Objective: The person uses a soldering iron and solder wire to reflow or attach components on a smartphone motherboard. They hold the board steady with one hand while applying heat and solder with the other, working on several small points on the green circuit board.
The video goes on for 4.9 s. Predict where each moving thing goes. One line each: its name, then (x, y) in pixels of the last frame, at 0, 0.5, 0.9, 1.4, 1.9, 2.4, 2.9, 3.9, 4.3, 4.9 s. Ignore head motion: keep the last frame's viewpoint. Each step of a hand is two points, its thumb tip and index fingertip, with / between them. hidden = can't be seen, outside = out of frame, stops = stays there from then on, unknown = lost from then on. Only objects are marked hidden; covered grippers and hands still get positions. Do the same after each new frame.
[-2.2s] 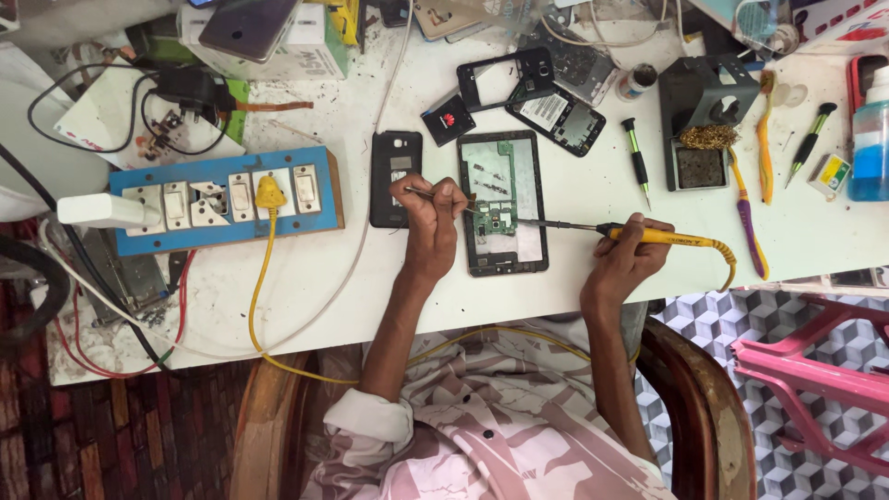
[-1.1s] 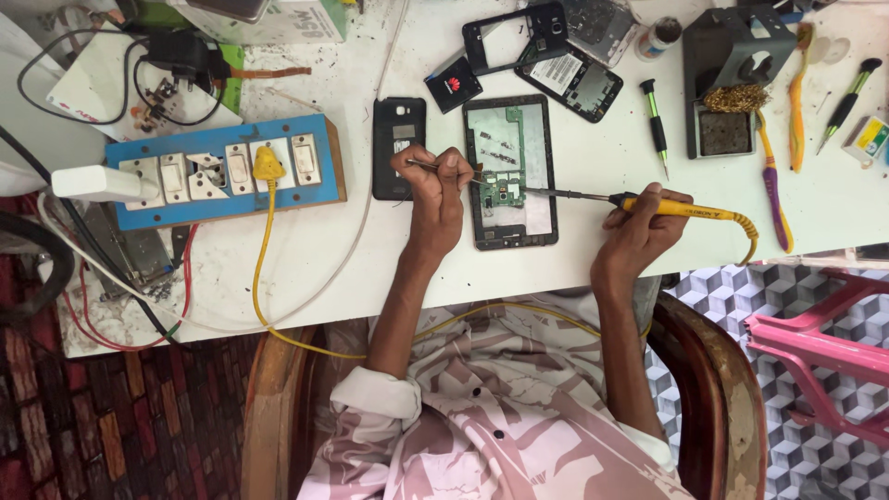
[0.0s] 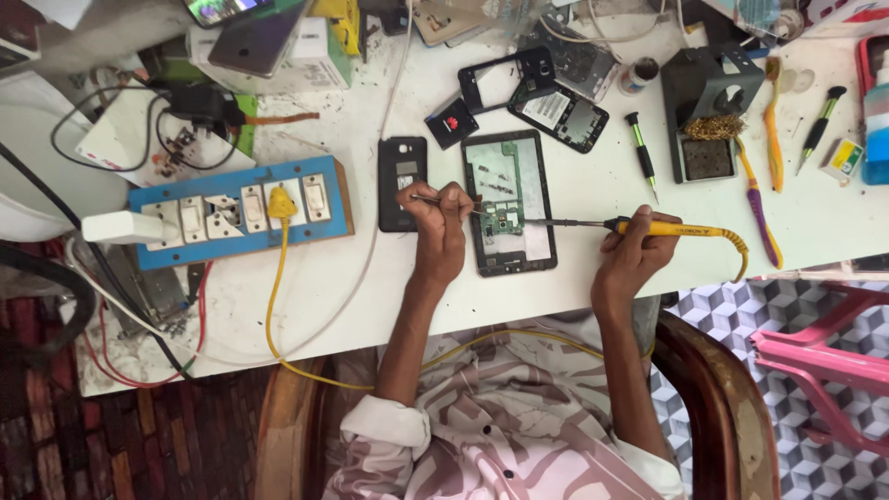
left hand: (452, 191)/(441, 196) (454, 190)/(442, 197) (454, 190)/(441, 196) (453, 190)/(440, 196) (454, 190)/(441, 196) (456, 192)/(443, 197) (460, 190)/(446, 197) (456, 195)/(443, 191) (456, 193)/(445, 194) (456, 192)/(436, 175)

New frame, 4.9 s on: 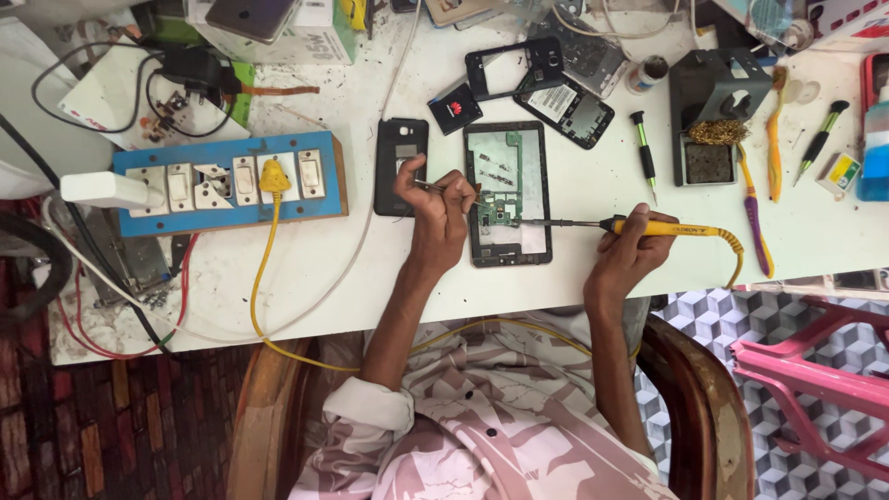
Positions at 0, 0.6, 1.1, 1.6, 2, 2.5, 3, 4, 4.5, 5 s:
left hand: (455, 180)/(435, 161) (461, 183)/(449, 180) (460, 184)/(447, 183) (461, 182)/(448, 182) (463, 180)/(450, 181) (463, 182)/(451, 184) (457, 185)/(446, 186) (456, 189)/(446, 185) (448, 172)/(439, 163) (464, 175)/(458, 159)

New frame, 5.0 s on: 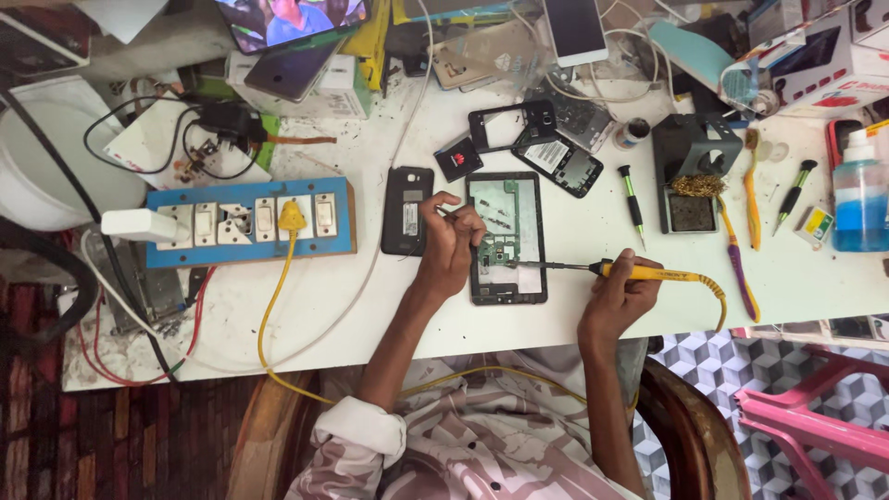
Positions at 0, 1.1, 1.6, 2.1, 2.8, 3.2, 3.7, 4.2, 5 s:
left hand: (466, 218)/(460, 204) (458, 223)/(439, 203) (462, 223)/(451, 209) (465, 223)/(453, 212) (459, 221)/(448, 215) stops

